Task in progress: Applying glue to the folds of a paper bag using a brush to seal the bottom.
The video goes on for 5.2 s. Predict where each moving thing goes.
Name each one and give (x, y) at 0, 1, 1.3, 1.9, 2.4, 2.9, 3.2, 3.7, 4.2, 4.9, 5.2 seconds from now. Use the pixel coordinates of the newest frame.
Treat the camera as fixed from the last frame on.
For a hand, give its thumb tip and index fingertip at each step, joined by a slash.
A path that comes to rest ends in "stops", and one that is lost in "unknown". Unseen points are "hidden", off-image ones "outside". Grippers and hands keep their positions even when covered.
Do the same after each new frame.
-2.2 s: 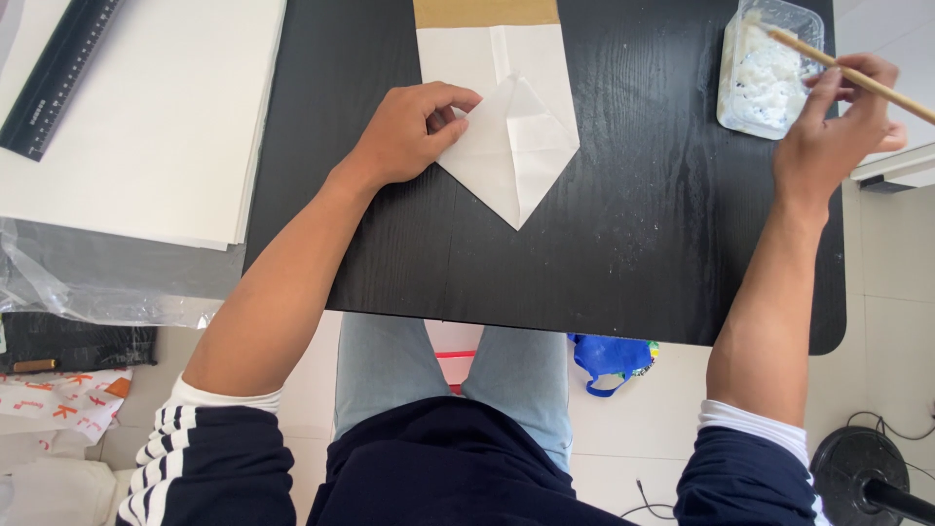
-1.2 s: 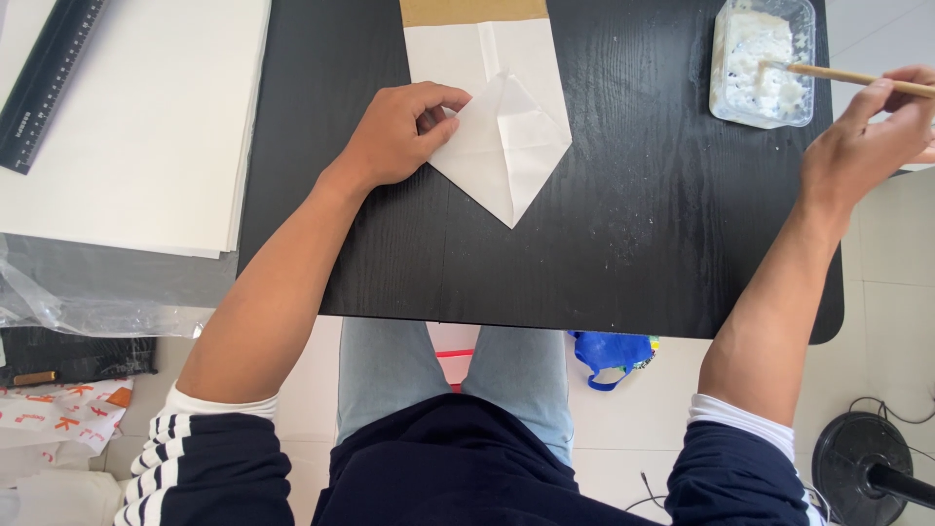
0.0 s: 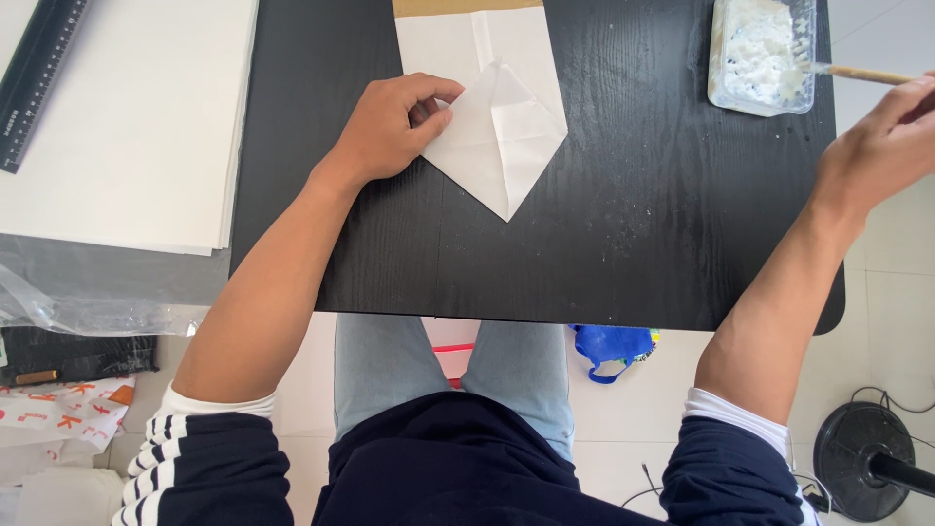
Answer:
wooden-handled glue brush: (885, 77) (895, 70) (883, 70) (887, 76) (844, 85) (604, 188) (575, 201) (564, 198) (565, 200) (547, 203) (546, 203)
right hand: (931, 85)/(903, 93) (904, 72)/(886, 62) (879, 66)/(861, 57) (882, 77)/(862, 63) (909, 135)/(879, 107) (634, 214)/(621, 195) (587, 219)/(575, 200) (571, 220)/(563, 197) (573, 223)/(565, 207) (555, 220)/(548, 208) (553, 220)/(547, 208)

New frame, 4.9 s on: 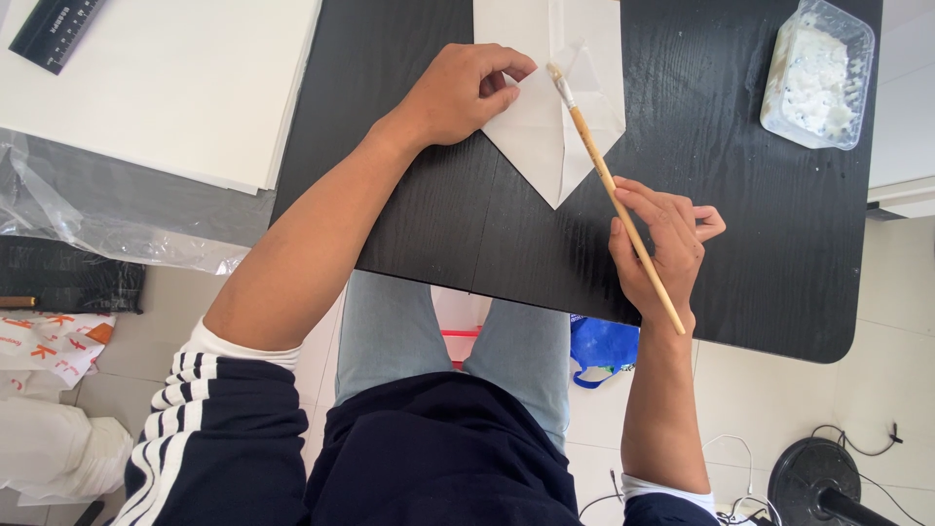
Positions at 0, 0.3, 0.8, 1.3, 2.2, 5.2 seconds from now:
wooden-handled glue brush: (612, 191) (612, 191) (604, 199) (612, 192) (634, 183) (913, 101)
right hand: (618, 209)/(613, 197) (616, 209)/(612, 197) (610, 212)/(603, 201) (617, 207)/(611, 196) (641, 212)/(634, 196) outside

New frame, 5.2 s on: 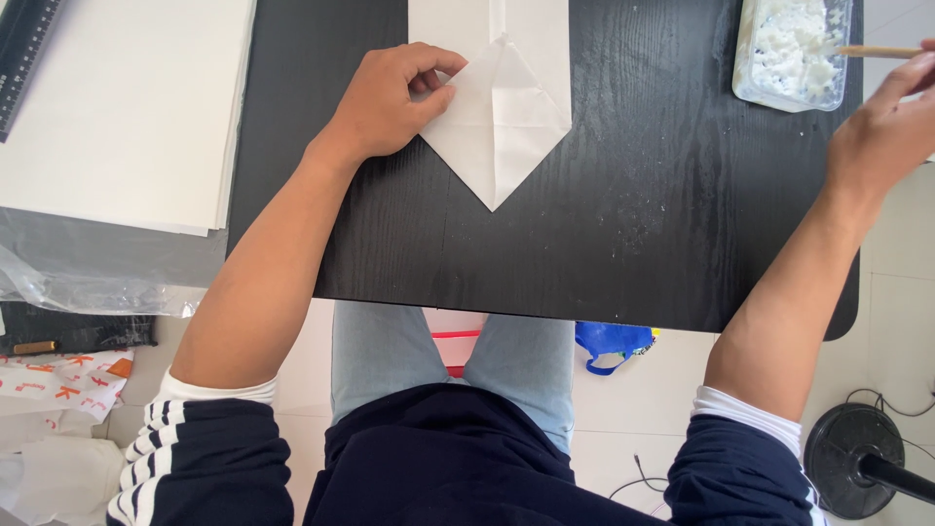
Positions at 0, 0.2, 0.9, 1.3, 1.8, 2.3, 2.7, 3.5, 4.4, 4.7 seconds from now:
wooden-handled glue brush: (891, 53) (899, 51) (834, 34) (738, 1) (712, 29) stops
left hand: (447, 89)/(466, 75) (448, 88)/(467, 74) (452, 109)/(474, 77) (450, 120)/(473, 84) (452, 118)/(476, 88) (452, 119)/(473, 91) stops
right hand: (933, 61)/(921, 46) outside/(928, 44) (905, 42)/(880, 29) outside (717, 13)/(705, 23) (714, 11)/(702, 25) (715, 11)/(704, 22) (715, 13)/(703, 21) (713, 17)/(705, 24) (720, 18)/(711, 23)

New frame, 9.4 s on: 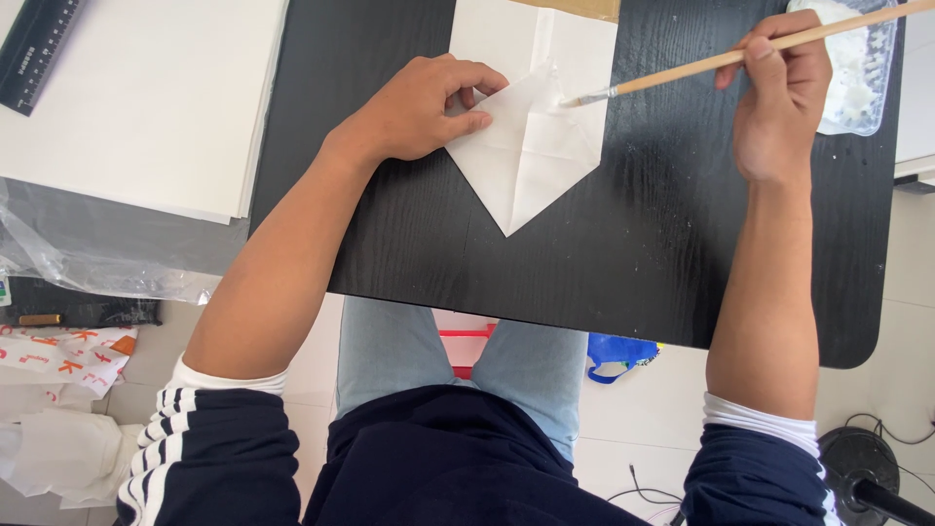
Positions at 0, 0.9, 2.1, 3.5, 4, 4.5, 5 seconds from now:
wooden-handled glue brush: (752, 51) (753, 41) (846, 68) (643, 206) (624, 217) (818, 165) (844, 123)
right hand: (757, 36)/(745, 48) (768, 28)/(755, 35) (869, 72)/(858, 67) (648, 214)/(649, 204) (626, 221)/(626, 218) (817, 176)/(825, 181) (838, 135)/(845, 120)

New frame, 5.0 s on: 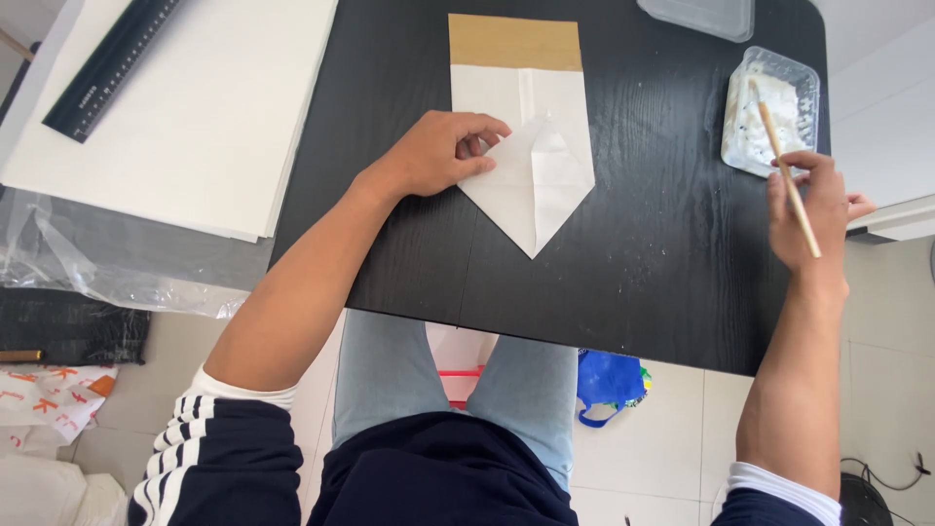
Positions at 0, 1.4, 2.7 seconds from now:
left hand: (490, 163)/(506, 139) (491, 164)/(507, 152) (488, 165)/(521, 163)
right hand: (779, 176)/(784, 164) (562, 165)/(558, 153) (539, 180)/(535, 183)

